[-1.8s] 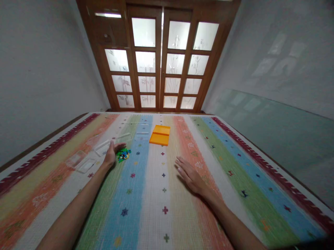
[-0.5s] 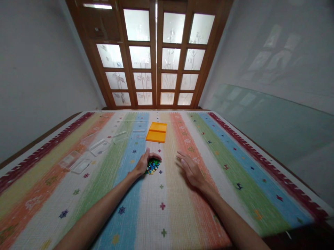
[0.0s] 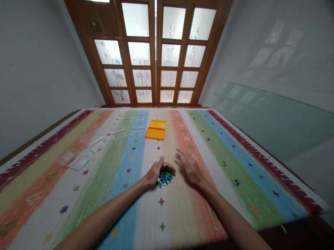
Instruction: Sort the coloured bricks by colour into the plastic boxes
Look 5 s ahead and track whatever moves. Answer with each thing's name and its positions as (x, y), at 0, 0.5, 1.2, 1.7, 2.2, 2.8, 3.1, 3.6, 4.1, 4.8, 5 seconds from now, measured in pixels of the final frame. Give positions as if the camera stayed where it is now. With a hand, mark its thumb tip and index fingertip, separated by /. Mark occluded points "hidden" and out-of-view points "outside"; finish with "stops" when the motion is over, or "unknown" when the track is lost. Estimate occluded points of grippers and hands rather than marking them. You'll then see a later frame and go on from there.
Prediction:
orange hinged plastic box: (156, 129) (156, 129) (156, 129) (156, 129) (156, 129) (156, 129) (156, 129) (156, 130) (161, 141) (162, 144) (163, 144)
left hand: (163, 155)/(174, 174) (163, 169)/(165, 160) (174, 179)/(174, 177) (172, 173)/(167, 178) (140, 158)/(146, 153) (139, 162)/(141, 159) (139, 162)/(141, 159) (139, 162)/(140, 159) (139, 162)/(140, 159) (138, 157)/(140, 155) (137, 143)/(139, 139)
right hand: (181, 158)/(174, 154) (181, 158)/(174, 156) (182, 158)/(174, 157) (182, 159)/(174, 158) (180, 159)/(173, 159) (173, 158)/(169, 157) (162, 144)/(159, 142) (157, 139)/(156, 140) (164, 154)/(162, 155) (171, 160)/(167, 157) (174, 160)/(169, 158)

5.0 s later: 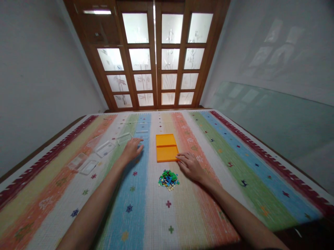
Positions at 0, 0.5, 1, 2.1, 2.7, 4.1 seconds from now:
clear hinged plastic box: (142, 128) (143, 130) (144, 149) (145, 153) stops
clear hinged plastic box: (123, 134) (123, 134) (123, 134) (123, 136) (123, 145) (124, 158)
left hand: (142, 146)/(144, 142) (144, 142)/(147, 143) (145, 162)/(152, 161) (126, 143)/(127, 139) (127, 154)/(130, 154) (104, 154)/(104, 152)

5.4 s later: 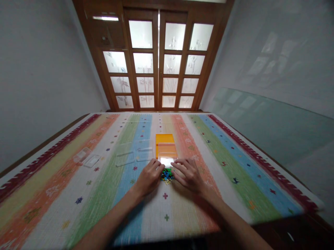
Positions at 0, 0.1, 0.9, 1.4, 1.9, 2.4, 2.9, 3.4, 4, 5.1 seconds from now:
clear hinged plastic box: (166, 154) (171, 155) (188, 148) stops
clear plastic box with white label: (87, 158) (87, 158) (87, 158) (91, 154) (114, 142) (169, 157) (203, 151) stops
left hand: (161, 170)/(165, 172) (165, 174)/(171, 173) (98, 165)/(95, 160) (96, 161)/(97, 160) (119, 154)/(121, 151) (167, 169)/(171, 167) (165, 160)/(168, 158) (160, 160)/(161, 163) (160, 160)/(162, 162) (153, 170)/(155, 171)
right hand: (174, 172)/(170, 167) (175, 173)/(172, 173) (189, 158)/(188, 161) (189, 158)/(187, 161) (189, 158)/(187, 161) (183, 168)/(179, 160) (201, 161)/(199, 161) (205, 163)/(203, 165) (206, 163)/(203, 164) (179, 168)/(176, 169)

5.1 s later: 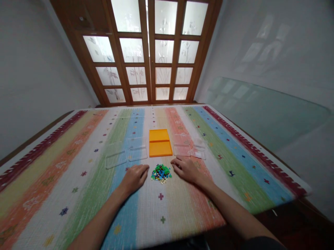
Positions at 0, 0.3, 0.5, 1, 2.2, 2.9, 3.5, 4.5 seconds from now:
tiny grey brick: hidden hidden hidden hidden (114, 155) (117, 156) (119, 158) (120, 160)
left hand: (147, 170)/(149, 170) (147, 170)/(149, 169) (146, 171)/(150, 170) (152, 180)/(150, 180) (113, 156)/(115, 158) (115, 157)/(116, 160) (118, 157)/(116, 162) (153, 174)/(155, 173)

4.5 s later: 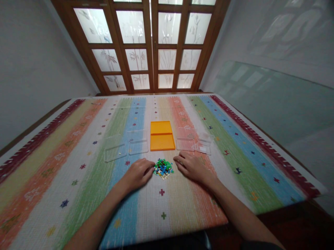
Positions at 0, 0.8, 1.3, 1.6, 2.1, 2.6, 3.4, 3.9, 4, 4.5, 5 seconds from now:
left hand: (154, 169)/(156, 168) (155, 166)/(155, 168) (136, 146)/(137, 149) (138, 146)/(137, 151) (137, 144)/(137, 148) (155, 166)/(157, 166) (160, 169)/(158, 169) (147, 156)/(148, 154) (142, 150)/(142, 147) (139, 147)/(138, 147) (138, 144)/(138, 145)

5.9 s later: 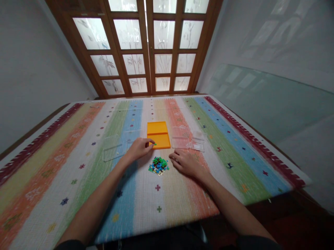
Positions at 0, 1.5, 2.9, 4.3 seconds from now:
left hand: (152, 145)/(154, 145) (151, 165)/(153, 166) (135, 145)/(138, 146) (148, 169)/(152, 169)
right hand: (172, 160)/(170, 161) (172, 160)/(170, 161) (172, 160)/(170, 161) (171, 171)/(167, 171)

